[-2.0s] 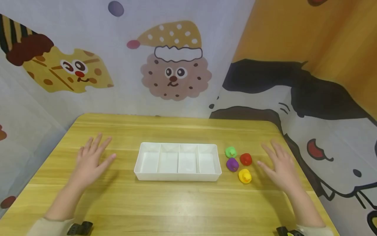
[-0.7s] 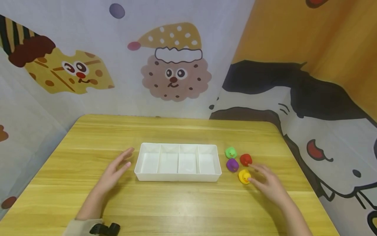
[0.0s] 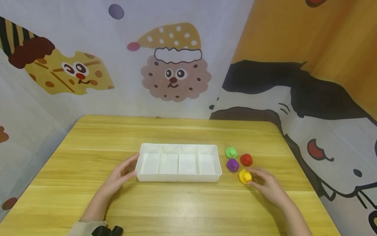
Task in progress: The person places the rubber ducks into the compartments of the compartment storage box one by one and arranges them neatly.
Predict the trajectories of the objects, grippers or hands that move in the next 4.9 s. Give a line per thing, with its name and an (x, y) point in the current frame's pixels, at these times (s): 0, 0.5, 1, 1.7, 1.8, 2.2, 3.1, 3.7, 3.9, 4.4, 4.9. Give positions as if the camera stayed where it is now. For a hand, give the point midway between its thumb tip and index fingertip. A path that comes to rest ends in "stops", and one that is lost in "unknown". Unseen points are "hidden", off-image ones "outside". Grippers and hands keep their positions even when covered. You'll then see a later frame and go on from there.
yellow rubber duck: (245, 176) (244, 176) (244, 177) (243, 173) (243, 172) (237, 166) (210, 157) (188, 156) (179, 156) (163, 158) (153, 158)
right hand: (248, 177) (246, 177) (246, 177) (247, 174) (246, 173) (241, 168) (212, 159) (189, 157) (180, 157) (163, 158) (152, 158)

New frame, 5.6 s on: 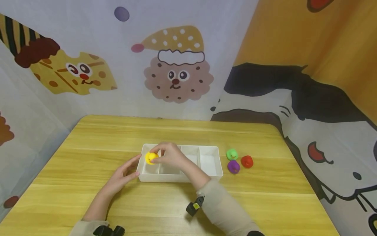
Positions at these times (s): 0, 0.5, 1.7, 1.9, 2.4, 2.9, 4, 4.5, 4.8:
right hand: (150, 158) (150, 160) (150, 163) (149, 163) (151, 160) (157, 157) (192, 163) (211, 164) (225, 165)

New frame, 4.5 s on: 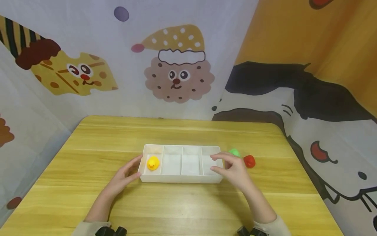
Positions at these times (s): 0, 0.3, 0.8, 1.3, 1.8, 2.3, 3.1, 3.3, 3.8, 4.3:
purple rubber duck: (235, 166) (235, 166) (235, 166) (235, 167) (235, 167) (235, 167) (237, 164) (236, 163) (232, 161) (221, 159)
right hand: (213, 164) (226, 165) (236, 165) (238, 166) (238, 167) (238, 167) (239, 165) (239, 164) (234, 162) (223, 160)

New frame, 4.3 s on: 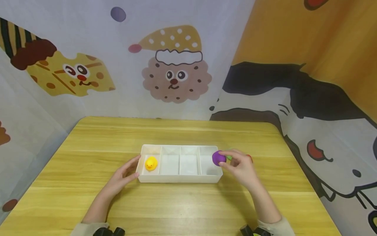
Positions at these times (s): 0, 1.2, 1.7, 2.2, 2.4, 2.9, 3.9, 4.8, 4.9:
purple rubber duck: (219, 158) (185, 156) (175, 157) (171, 159) (171, 159) (170, 160) (170, 164) stops
right hand: (220, 160) (185, 158) (173, 158) (170, 159) (170, 159) (170, 161) (168, 164) (170, 161) (171, 160)

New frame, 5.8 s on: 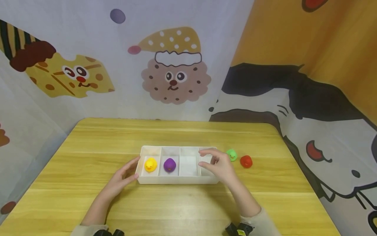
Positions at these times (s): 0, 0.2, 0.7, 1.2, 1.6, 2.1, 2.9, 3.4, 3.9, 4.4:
red rubber duck: (246, 161) (246, 161) (246, 161) (246, 161) (246, 161) (246, 162) (247, 161) (246, 158) (242, 157) (234, 157)
right hand: (200, 159) (210, 160) (234, 159) (246, 157) (249, 159) (249, 161) (249, 160) (249, 158) (245, 157) (237, 158)

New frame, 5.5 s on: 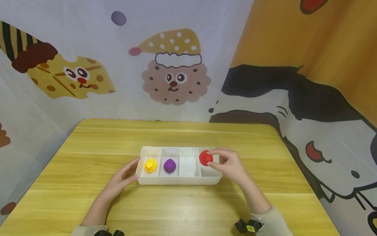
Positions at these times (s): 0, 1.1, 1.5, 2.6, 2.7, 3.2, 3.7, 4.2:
red rubber duck: (206, 158) (193, 160) (190, 162) (188, 165) stops
right hand: (209, 160) (194, 162) (192, 163) (188, 165) (188, 165) (188, 166) (192, 161) (203, 158)

